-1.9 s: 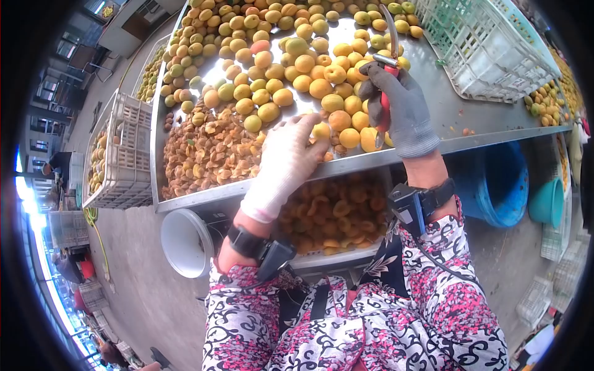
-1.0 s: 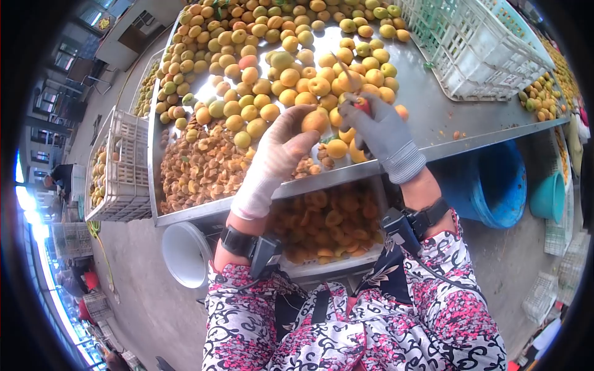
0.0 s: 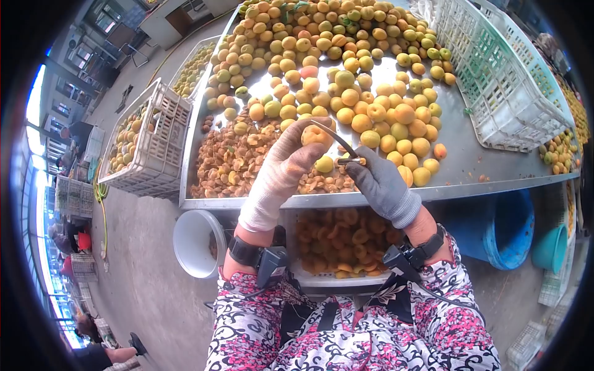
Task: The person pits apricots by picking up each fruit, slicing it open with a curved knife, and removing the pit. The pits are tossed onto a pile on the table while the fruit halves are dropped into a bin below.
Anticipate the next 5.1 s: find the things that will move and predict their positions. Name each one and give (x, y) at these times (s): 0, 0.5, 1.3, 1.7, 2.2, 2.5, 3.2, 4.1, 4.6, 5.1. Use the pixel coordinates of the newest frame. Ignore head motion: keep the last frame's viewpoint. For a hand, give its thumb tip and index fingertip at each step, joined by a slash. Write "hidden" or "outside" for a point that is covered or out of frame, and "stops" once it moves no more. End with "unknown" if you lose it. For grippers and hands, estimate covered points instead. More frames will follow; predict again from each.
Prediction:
curved knife with red handle: (354, 156) (355, 159) (351, 149) (350, 150) (348, 153) (343, 157) (357, 154) (378, 141) (346, 171) (460, 128)
orange apricot: (316, 137) (317, 140) (331, 121) (330, 126) (328, 129) (329, 131) (299, 125) (325, 140) (304, 146) (366, 172)
left hand: (321, 147)/(323, 120) (324, 147)/(327, 123) (334, 125)/(341, 116) (339, 132)/(335, 119) (329, 127)/(329, 121) (321, 124)/(337, 130) (295, 122)/(307, 116) (309, 122)/(339, 128) (292, 131)/(322, 131) (358, 148)/(380, 160)
right hand: (348, 165)/(349, 159) (349, 169)/(351, 157) (345, 158)/(344, 161) (344, 157)/(340, 155) (340, 163)/(343, 156) (337, 164)/(339, 148) (345, 168)/(344, 167) (379, 138)/(356, 151) (332, 179)/(331, 180) (449, 111)/(437, 140)

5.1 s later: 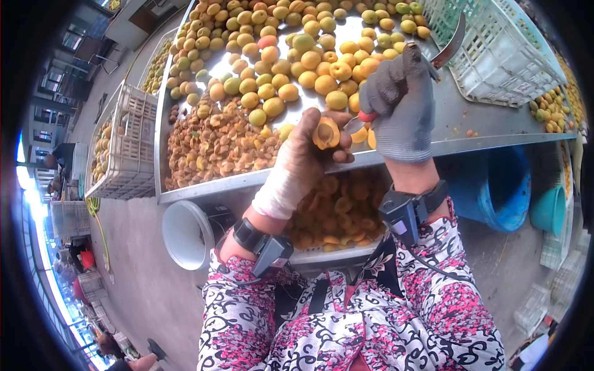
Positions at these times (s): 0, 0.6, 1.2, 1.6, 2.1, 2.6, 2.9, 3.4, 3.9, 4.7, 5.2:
curved knife with red handle: (429, 67) (419, 71) (407, 68) (309, 140) (303, 121) (375, 112) (371, 122) (372, 94) (343, 94) (321, 113) (307, 129)
yellow-orange apricot: (373, 138) (373, 138) (373, 138) (373, 138) (373, 138) (373, 138) (368, 129) (355, 109) (311, 112) (268, 107) (269, 106)
left hand: (310, 108)/(342, 119) (321, 114)/(338, 120) (322, 111)/(341, 121) (317, 112)/(326, 113) (288, 98)/(301, 98) (317, 181)/(328, 165) (315, 150)/(323, 142) (331, 130)/(331, 112) (303, 119)/(315, 96) (265, 111)/(276, 84) (254, 104)/(282, 88)
right hand: (410, 48)/(401, 84) (402, 49)/(390, 92) (385, 52)/(380, 88) (270, 139)/(283, 132) (294, 129)/(306, 119) (364, 125)/(383, 120) (370, 137)/(380, 123) (352, 119)/(366, 85) (322, 109)/(325, 89) (312, 124)/(312, 117) (298, 141)/(300, 132)

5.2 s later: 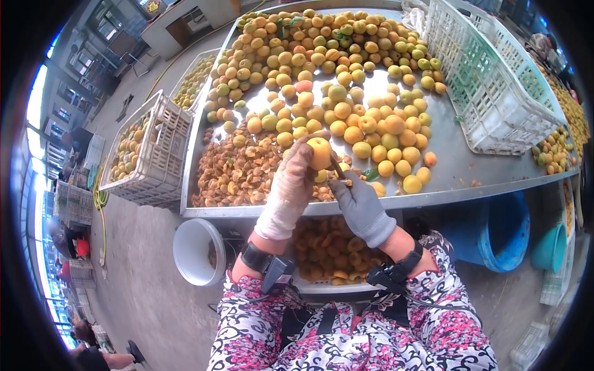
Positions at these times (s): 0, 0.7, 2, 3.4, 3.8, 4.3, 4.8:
curved knife with red handle: (341, 174) (343, 164) (336, 182) (355, 170) (348, 171) (359, 158) (394, 138)
yellow-orange apricot: (318, 153) (319, 143) (313, 168) (300, 176) (328, 190) (326, 184) (339, 240)
left hand: (305, 149)/(325, 138) (311, 138)/(321, 124) (302, 173)/(317, 148) (293, 174)/(308, 151) (329, 171)/(341, 158) (326, 165)/(336, 153) (342, 190)/(345, 170)
right hand: (333, 183)/(334, 176) (339, 170)/(338, 168) (329, 192)/(337, 181) (337, 183)/(340, 180) (333, 184)/(336, 166) (342, 168)/(343, 159) (378, 139)/(373, 141)

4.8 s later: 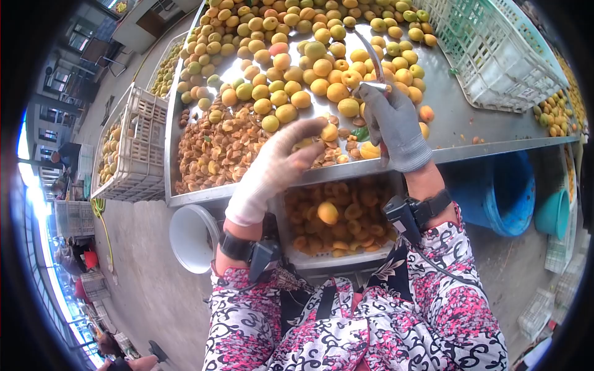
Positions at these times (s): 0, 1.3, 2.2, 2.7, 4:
curved knife with red handle: (381, 88) (341, 112) (332, 117) (325, 118) (320, 123)
small yellow-green apricot: hidden (327, 119) (306, 132) (299, 131) (295, 106)
left hand: (324, 154)/(327, 130) (333, 137)/(318, 96) (315, 140)/(318, 121) (302, 128)/(311, 129) (292, 104)/(296, 89)
right hand: (363, 90)/(357, 94) (343, 103)/(328, 126) (324, 123)/(330, 134) (317, 124)/(321, 128) (310, 133)/(315, 125)

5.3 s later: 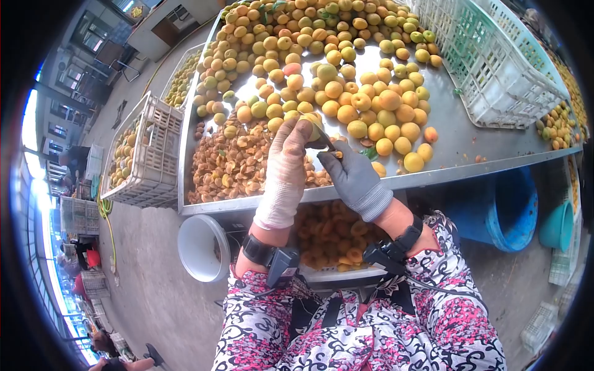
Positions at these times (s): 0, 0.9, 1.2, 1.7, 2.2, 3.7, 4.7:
curved knife with red handle: (331, 148) (330, 151) (331, 143) (330, 149) (330, 153) (347, 153) (421, 109)
small yellow-green apricot: (311, 127) (318, 133) (313, 131) (313, 132) (315, 135) (318, 156) (348, 165)
left hand: (303, 125)/(308, 117) (308, 122)/(324, 120) (300, 126)/(314, 123) (315, 126)/(321, 122) (311, 131)/(317, 126) (309, 140)/(314, 132) (337, 149)/(354, 148)
right hand: (321, 156)/(328, 151) (321, 155)/(317, 157) (315, 171)/(312, 158) (324, 158)/(321, 150) (324, 157)/(317, 165) (338, 151)/(327, 156) (404, 93)/(396, 121)

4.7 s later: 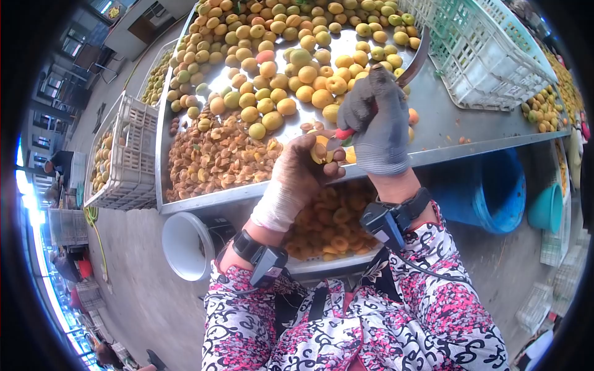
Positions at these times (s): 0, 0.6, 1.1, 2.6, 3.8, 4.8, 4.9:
curved knife with red handle: (397, 85) (391, 93) (389, 85) (316, 139) (365, 102) (398, 97) (390, 97)
small yellow-green apricot: (322, 149) (325, 151) (317, 153) (300, 140) (275, 141) (328, 151) (327, 149)
left hand: (310, 134)/(329, 132) (320, 131)/(327, 135) (315, 136)/(328, 143) (289, 122)/(306, 123) (256, 133)/(291, 126) (319, 131)/(330, 125) (321, 133)/(331, 124)
right hand: (377, 69)/(370, 99) (354, 82)/(349, 96) (381, 71)/(372, 100) (297, 151)/(305, 136) (343, 103)/(339, 101) (367, 77)/(361, 102) (358, 76)/(355, 102)

